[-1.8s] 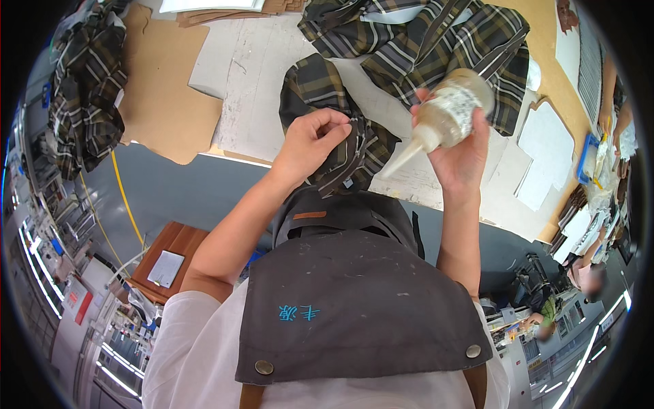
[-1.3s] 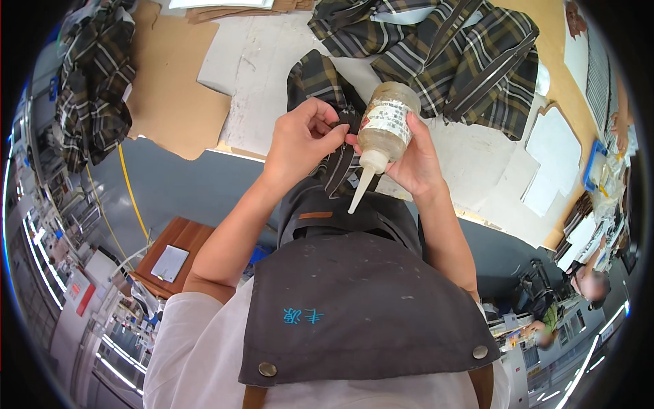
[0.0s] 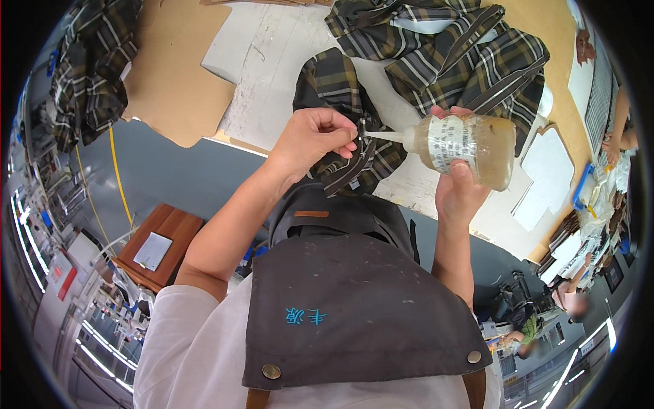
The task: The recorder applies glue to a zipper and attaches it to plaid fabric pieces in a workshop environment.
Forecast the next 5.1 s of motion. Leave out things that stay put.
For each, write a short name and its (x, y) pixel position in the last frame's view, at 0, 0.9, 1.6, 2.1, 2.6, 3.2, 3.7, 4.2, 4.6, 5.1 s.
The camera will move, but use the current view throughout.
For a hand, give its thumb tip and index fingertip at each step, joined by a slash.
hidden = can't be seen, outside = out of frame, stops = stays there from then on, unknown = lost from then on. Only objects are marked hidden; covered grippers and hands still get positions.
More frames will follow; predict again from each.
translucent glue bottle with nozzle: (458, 146) (494, 152) (467, 167) (477, 178) stops
left hand: (353, 133)/(354, 133) (356, 135)/(346, 130) (357, 133)/(344, 127) (352, 134)/(345, 129) (350, 128)/(346, 122) (349, 129)/(346, 124) (348, 130)/(348, 124) (348, 129)/(350, 124) stops
right hand: (455, 160)/(478, 112) (506, 184)/(510, 109) (449, 168)/(483, 160) (364, 138)/(381, 129) (366, 132)/(367, 128) (366, 130)/(368, 125) (368, 135)/(369, 124) (371, 132)/(367, 123) (370, 132)/(368, 121) (409, 143)/(418, 129)

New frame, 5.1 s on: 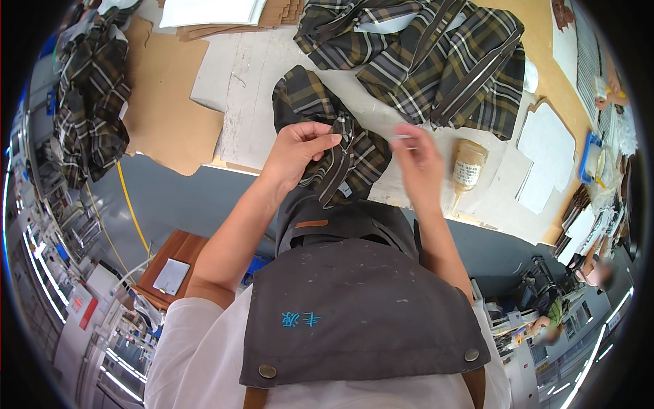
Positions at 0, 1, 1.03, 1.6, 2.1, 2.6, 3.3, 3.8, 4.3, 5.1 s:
translucent glue bottle with nozzle: (467, 168) (442, 132) (439, 133) (423, 136) (417, 133) (423, 134) (424, 134) (430, 134) (449, 122) (422, 130)
right hand: (393, 144)/(401, 129) (433, 144)/(463, 101) (427, 144)/(462, 102) (394, 149)/(454, 105) (389, 149)/(451, 103) (393, 147)/(453, 102) (394, 149)/(454, 104) (399, 146)/(461, 104) (441, 132)/(480, 94) (395, 145)/(454, 99)

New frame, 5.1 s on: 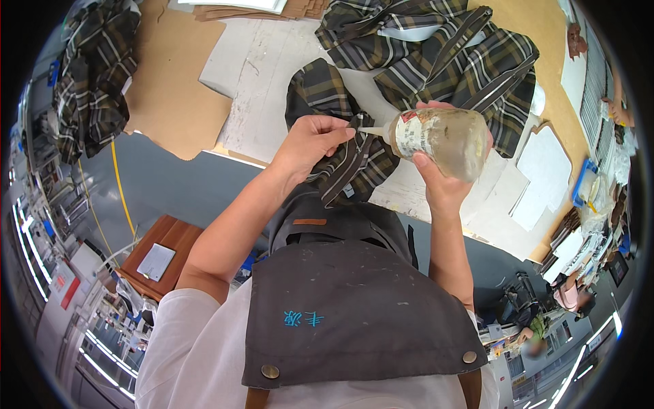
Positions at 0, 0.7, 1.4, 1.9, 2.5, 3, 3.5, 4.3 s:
translucent glue bottle with nozzle: (436, 140) (439, 139) (448, 139) (439, 139) (438, 142) (434, 145) (435, 148) (547, 171)
right hand: (411, 152)/(471, 115) (417, 152)/(472, 112) (427, 151)/(483, 110) (411, 152)/(473, 110) (413, 157)/(476, 111) (408, 160)/(469, 114) (405, 162)/(470, 117) (562, 180)/(549, 148)

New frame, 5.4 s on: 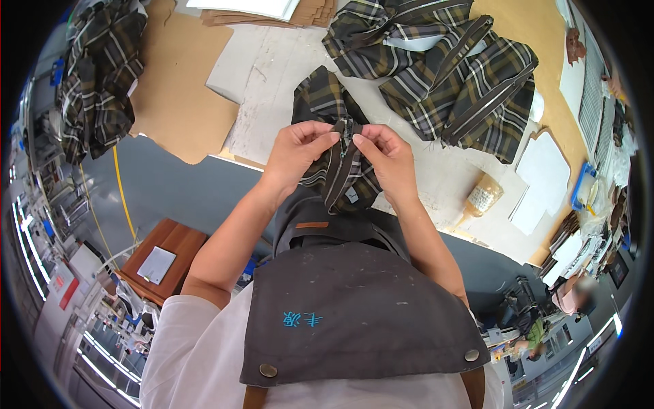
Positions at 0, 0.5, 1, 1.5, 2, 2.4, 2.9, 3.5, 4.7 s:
plaid fabric piece with zipper: (340, 139) (340, 139) (340, 140) (335, 137) (244, 145) (247, 119) (242, 115) (234, 117) (242, 115)
left hand: (335, 137)/(337, 134) (339, 140)/(340, 135) (341, 137)/(342, 133) (311, 98)/(311, 98) (199, 161)/(191, 154) (233, 119)/(243, 110) (231, 110)/(242, 105) (288, 169)/(291, 174) (299, 174)/(297, 181)
right hand: (356, 139)/(357, 134) (360, 136)/(363, 134) (362, 139)/(363, 130) (333, 161)/(341, 150) (265, 134)/(262, 125) (276, 101)/(280, 91) (307, 153)/(323, 161) (302, 144)/(310, 156) (311, 152)/(324, 163)

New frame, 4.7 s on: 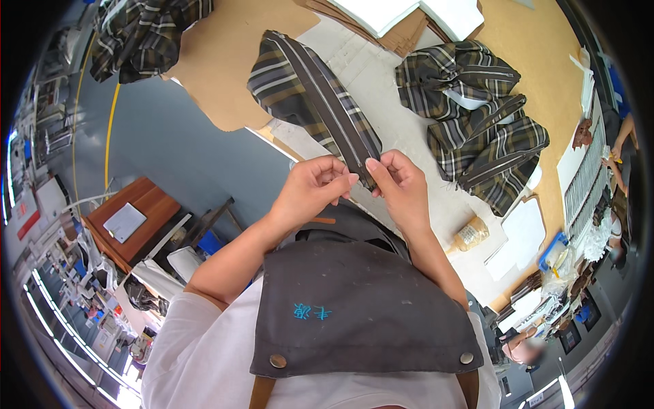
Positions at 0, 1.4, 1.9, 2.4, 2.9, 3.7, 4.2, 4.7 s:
plaid fabric piece with zipper: (317, 103) (351, 132) stops
left hand: (352, 177)/(346, 182) (346, 112)/(346, 107) (351, 111)/(352, 107) (352, 106)/(355, 105) (357, 113)/(356, 107) stops
right hand: (370, 162)/(377, 174) (374, 121)/(374, 112) (376, 115)/(376, 110) (380, 112)/(377, 110) (374, 117)/(374, 112) stops

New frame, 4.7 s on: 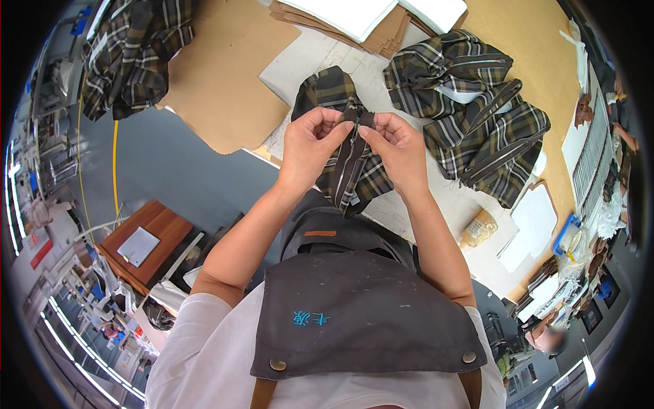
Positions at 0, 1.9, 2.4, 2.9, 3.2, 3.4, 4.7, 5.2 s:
right hand: (363, 130)/(366, 125) (378, 123)/(380, 117) (376, 125)/(379, 118) (379, 128)/(382, 123) (380, 133)/(383, 127) (380, 137)/(383, 132) (386, 140)/(388, 135) (386, 145)/(384, 138)

